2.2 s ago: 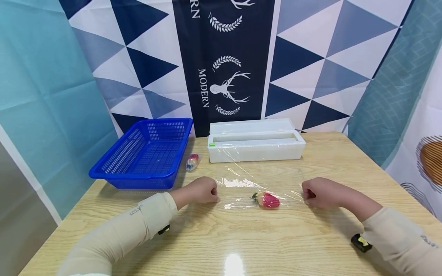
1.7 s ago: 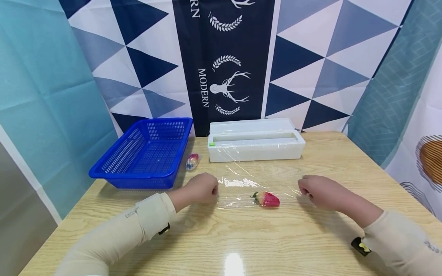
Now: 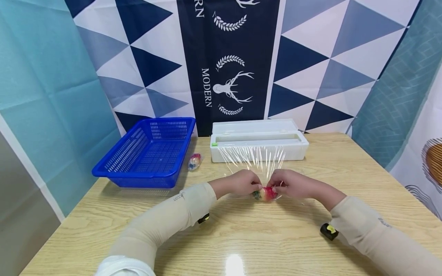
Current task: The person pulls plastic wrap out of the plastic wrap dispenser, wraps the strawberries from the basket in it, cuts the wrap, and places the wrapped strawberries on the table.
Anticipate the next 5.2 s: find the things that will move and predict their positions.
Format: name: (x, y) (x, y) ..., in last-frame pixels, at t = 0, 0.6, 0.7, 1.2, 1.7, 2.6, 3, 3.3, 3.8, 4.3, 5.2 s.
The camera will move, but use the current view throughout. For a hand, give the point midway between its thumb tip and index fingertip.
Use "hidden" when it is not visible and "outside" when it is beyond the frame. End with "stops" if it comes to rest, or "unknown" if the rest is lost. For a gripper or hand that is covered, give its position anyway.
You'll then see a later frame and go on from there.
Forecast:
red strawberry with green leaves: (267, 194) (266, 189) (265, 188) (268, 188) (264, 185) (261, 174) (261, 173) (261, 174) (261, 171) stops
clear plastic wrap sheet: (261, 172) (269, 172) (266, 172) (269, 173) (269, 171) (262, 168) (262, 168) (261, 170) (262, 168) (263, 168) (235, 164)
left hand: (268, 190) (264, 183) (263, 180) (266, 189) (267, 185) (263, 169) (253, 170) (235, 172) (232, 175) (228, 177) (223, 144)
right hand: (278, 190) (277, 184) (278, 182) (280, 190) (278, 185) (274, 169) (284, 166) (301, 169) (303, 171) (306, 172) (284, 162)

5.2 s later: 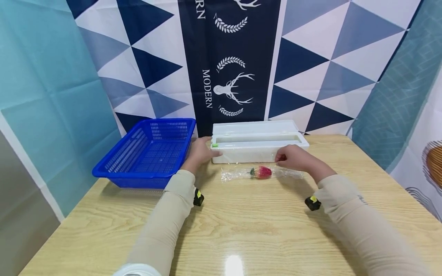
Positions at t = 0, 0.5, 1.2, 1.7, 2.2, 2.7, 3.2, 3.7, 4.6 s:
green slide cutter: (215, 146) (215, 146) (214, 145) (217, 145) (219, 145) (227, 146) (229, 146) (231, 146) (235, 145)
right hand: (284, 164) (240, 146) (222, 146) (226, 147) (229, 145) (234, 145) (237, 145) (238, 146) (243, 145)

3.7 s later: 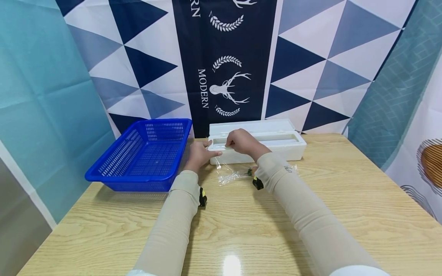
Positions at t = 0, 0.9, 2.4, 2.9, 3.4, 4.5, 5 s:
green slide cutter: (228, 146) (232, 145) (258, 144) (268, 144) (276, 144) (281, 144) (285, 143)
right hand: (235, 146) (240, 146) (265, 144) (276, 143) (284, 143) (290, 143) (293, 143)

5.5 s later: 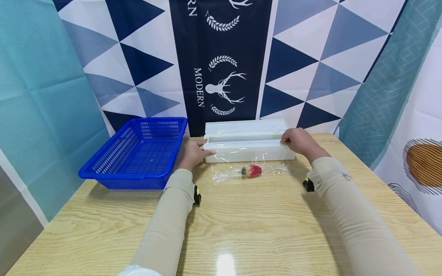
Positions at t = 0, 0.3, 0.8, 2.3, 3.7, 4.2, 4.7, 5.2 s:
green slide cutter: (283, 143) (286, 143) (289, 142) hidden (295, 141) stops
left hand: (218, 145) (218, 145) (218, 145) (218, 145) (225, 164) (225, 179) (221, 184) (215, 181)
right hand: (291, 142) (294, 142) (298, 142) (294, 148) (302, 161) (302, 170) stops

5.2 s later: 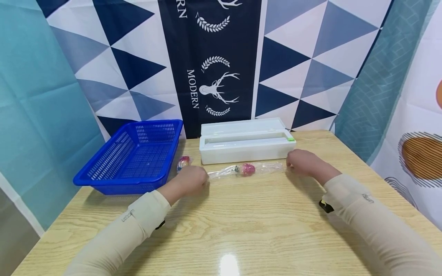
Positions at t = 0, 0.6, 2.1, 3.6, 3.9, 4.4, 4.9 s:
red strawberry with green leaves: (247, 169) (247, 168) (248, 165) (248, 147) (249, 147) (250, 148) (252, 145)
clear plastic wrap sheet: (247, 169) (247, 167) (253, 164) (250, 146) stops
left hand: (211, 183) (250, 166) (252, 170) (255, 149) (256, 149) (258, 149) (238, 145)
right hand: (296, 168) (259, 166) (271, 158) (260, 148) (257, 147) (254, 145) (260, 142)

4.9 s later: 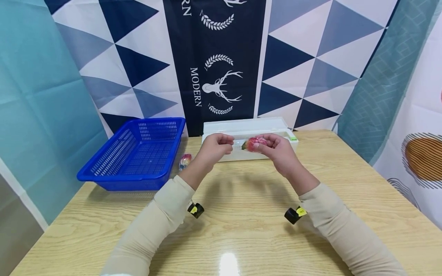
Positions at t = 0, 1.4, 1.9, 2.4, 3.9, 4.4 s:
red strawberry with green leaves: (255, 144) (254, 143) (252, 142) (250, 144) (243, 158) (241, 162)
clear plastic wrap sheet: (251, 144) (252, 141) (252, 142) (251, 144) (243, 158) (241, 162)
left hand: (240, 143) (255, 144) (251, 142) (248, 143) (249, 156) (253, 163)
right hand: (263, 141) (264, 139) (267, 132) (263, 142) (259, 153) (253, 157)

